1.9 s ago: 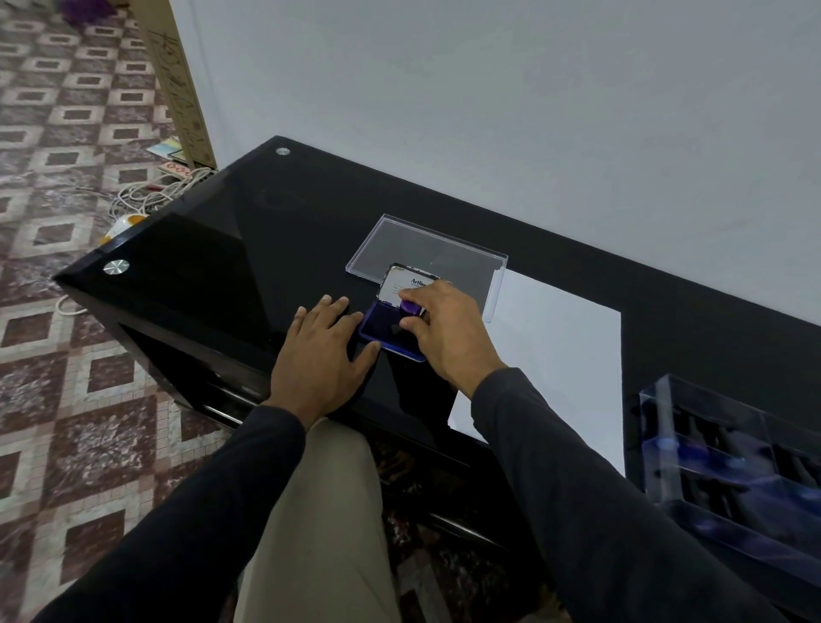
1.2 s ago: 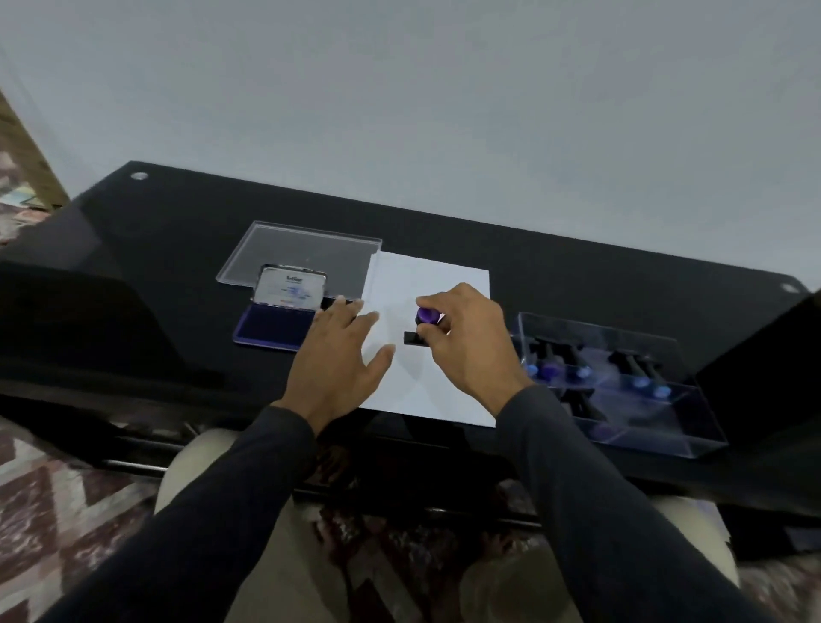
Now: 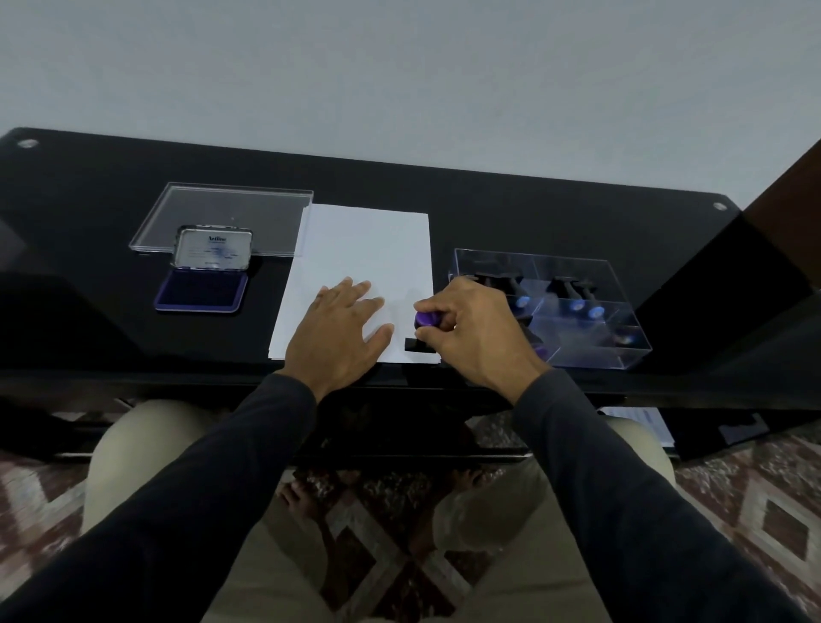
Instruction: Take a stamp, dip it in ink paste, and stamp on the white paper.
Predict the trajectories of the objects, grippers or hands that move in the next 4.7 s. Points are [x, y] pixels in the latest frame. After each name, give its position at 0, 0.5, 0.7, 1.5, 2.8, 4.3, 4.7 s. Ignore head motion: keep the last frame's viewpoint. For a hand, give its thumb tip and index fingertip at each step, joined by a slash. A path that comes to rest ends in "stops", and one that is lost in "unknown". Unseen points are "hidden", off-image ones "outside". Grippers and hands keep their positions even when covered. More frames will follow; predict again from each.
black rubber stamp with purple top: [425, 331] [423, 334] [423, 337] [424, 337] [424, 337] [442, 302] [453, 294]
right hand: [419, 325]/[416, 301] [416, 329]/[414, 304] [417, 332]/[415, 308] [418, 337]/[416, 314] [417, 334]/[415, 312] [462, 299]/[460, 285] [471, 300]/[462, 286]

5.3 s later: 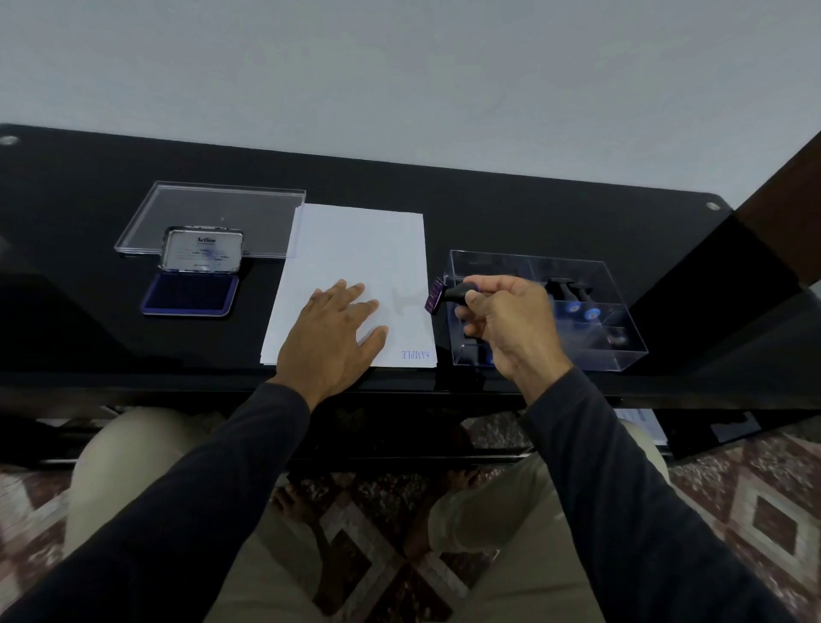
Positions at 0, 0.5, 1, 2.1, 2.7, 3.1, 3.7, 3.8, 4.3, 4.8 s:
black rubber stamp with purple top: [452, 294] [450, 294] [411, 279] [170, 271] [169, 275] [167, 277] [164, 276] [167, 276] stops
left hand: [380, 326]/[371, 301] [381, 325]/[372, 300] [347, 306]/[336, 278] [151, 316]/[127, 290] stops
right hand: [471, 299]/[463, 287] [470, 299]/[462, 285] [428, 284]/[424, 272] [185, 268]/[167, 248] [180, 270]/[165, 254] [180, 271]/[169, 264] [176, 268]/[164, 257] stops

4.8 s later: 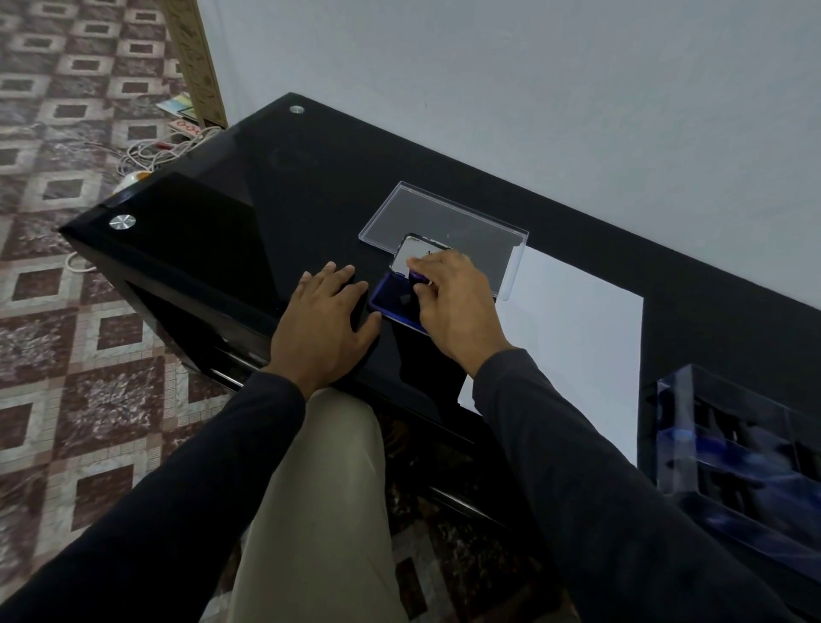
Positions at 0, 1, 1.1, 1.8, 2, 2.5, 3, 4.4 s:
black rubber stamp with purple top: [413, 286] [417, 289] [416, 287] [418, 287] [458, 292] [611, 371] [659, 431] [639, 448]
left hand: [378, 314]/[361, 282] [378, 314]/[362, 282] [377, 313]/[362, 281] [378, 313]/[362, 276] [404, 308]/[389, 268] [546, 368]/[538, 326] [606, 418]/[592, 379] [587, 417]/[580, 381]
right hand: [424, 283]/[414, 263] [425, 288]/[417, 266] [425, 286]/[416, 269] [434, 287]/[425, 267] [471, 293]/[464, 268] [624, 371]/[622, 343] [670, 431]/[673, 398] [645, 444]/[646, 417]

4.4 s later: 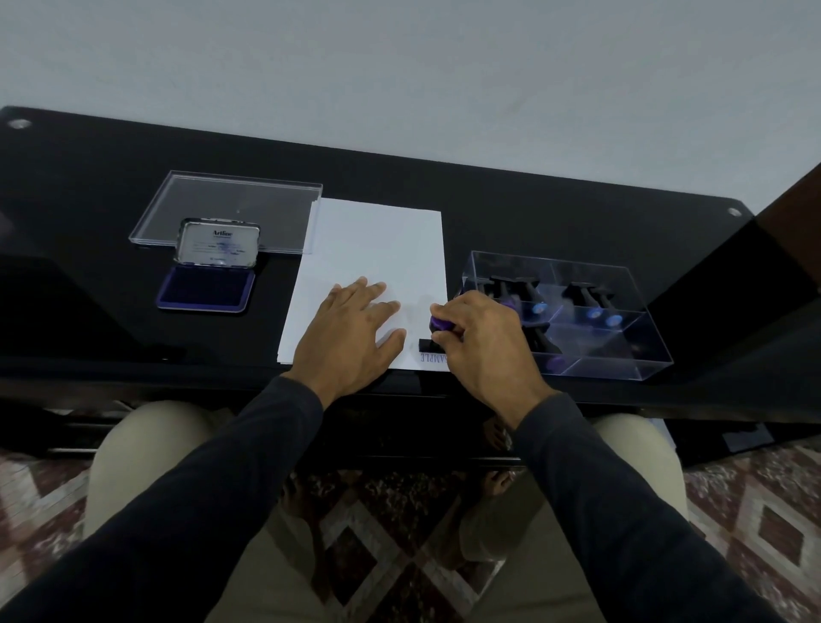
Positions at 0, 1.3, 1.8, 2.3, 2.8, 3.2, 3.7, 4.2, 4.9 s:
black rubber stamp with purple top: [437, 334] [439, 333] [439, 333] [439, 332] [440, 334] [439, 335] [466, 301] [481, 296] [483, 297]
right hand: [438, 328]/[436, 306] [441, 326]/[438, 316] [441, 330]/[435, 308] [443, 324]/[439, 311] [441, 330]/[435, 309] [443, 330]/[437, 311] [482, 296]/[480, 280] [501, 304]/[492, 288] [503, 305]/[495, 289]

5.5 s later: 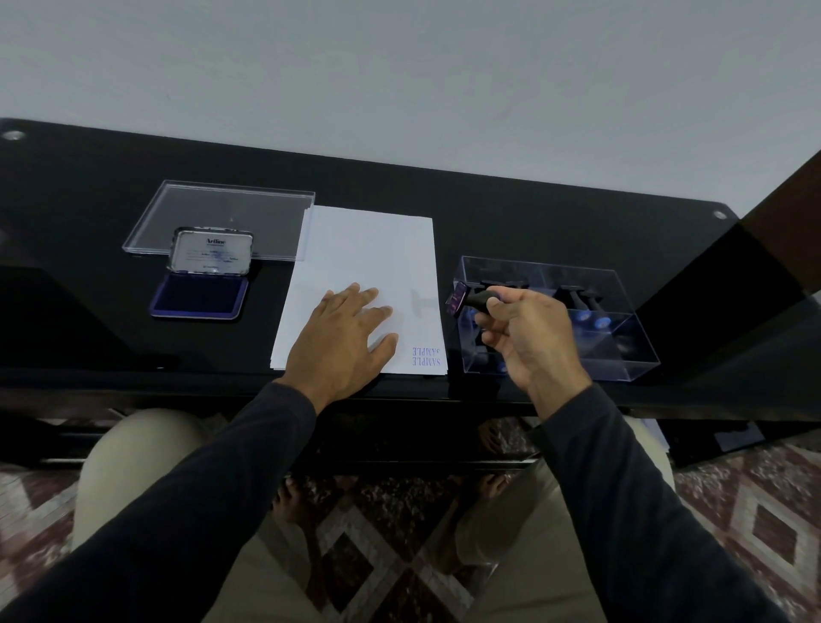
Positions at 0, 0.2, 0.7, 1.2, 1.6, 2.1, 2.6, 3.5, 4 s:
black rubber stamp with purple top: [473, 301] [473, 297] [444, 283] [338, 260] [232, 252] [182, 263] [185, 274] stops
left hand: [392, 331]/[387, 305] [393, 333]/[386, 306] [370, 315]/[360, 285] [274, 306]/[258, 275] [183, 309]/[158, 278] [166, 319]/[139, 289] stops
right hand: [492, 306]/[485, 292] [491, 305]/[484, 290] [462, 289]/[458, 275] [360, 260]/[357, 247] [251, 247]/[245, 227] [187, 260]/[175, 237] [191, 272]/[179, 254] stops

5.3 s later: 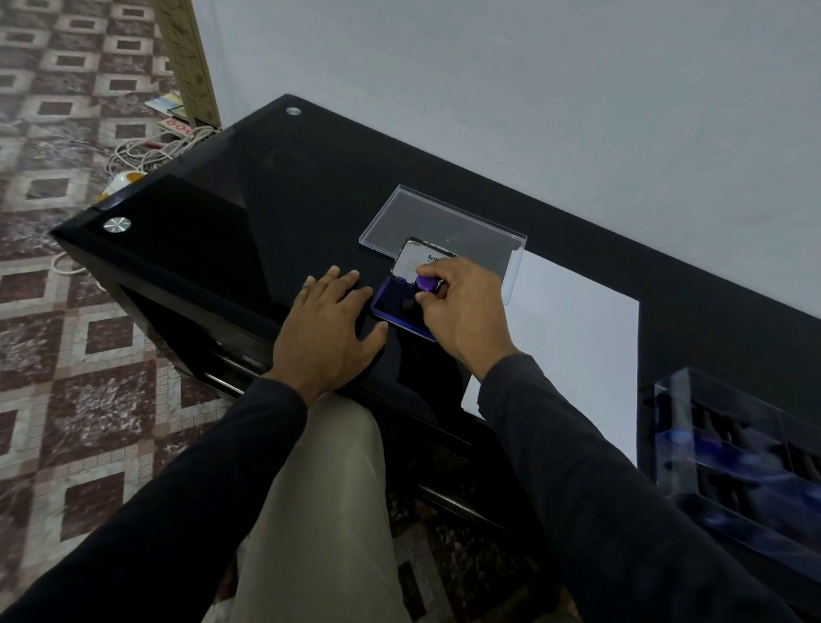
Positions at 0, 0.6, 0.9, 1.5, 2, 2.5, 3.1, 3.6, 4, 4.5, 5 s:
black rubber stamp with purple top: [421, 292] [421, 291] [421, 289] [430, 288] [541, 341] [648, 415] [650, 436] [641, 435] stops
left hand: [384, 323]/[367, 286] [383, 323]/[366, 286] [383, 323]/[366, 286] [385, 322]/[368, 283] [489, 350]/[474, 307] [584, 405]/[573, 358] [593, 418]/[581, 378] stops
right hand: [423, 294]/[421, 270] [422, 292]/[421, 268] [422, 289]/[421, 266] [433, 291]/[432, 257] [548, 339]/[544, 311] [654, 410]/[654, 381] [651, 430]/[651, 404] [641, 430]/[641, 403] stops

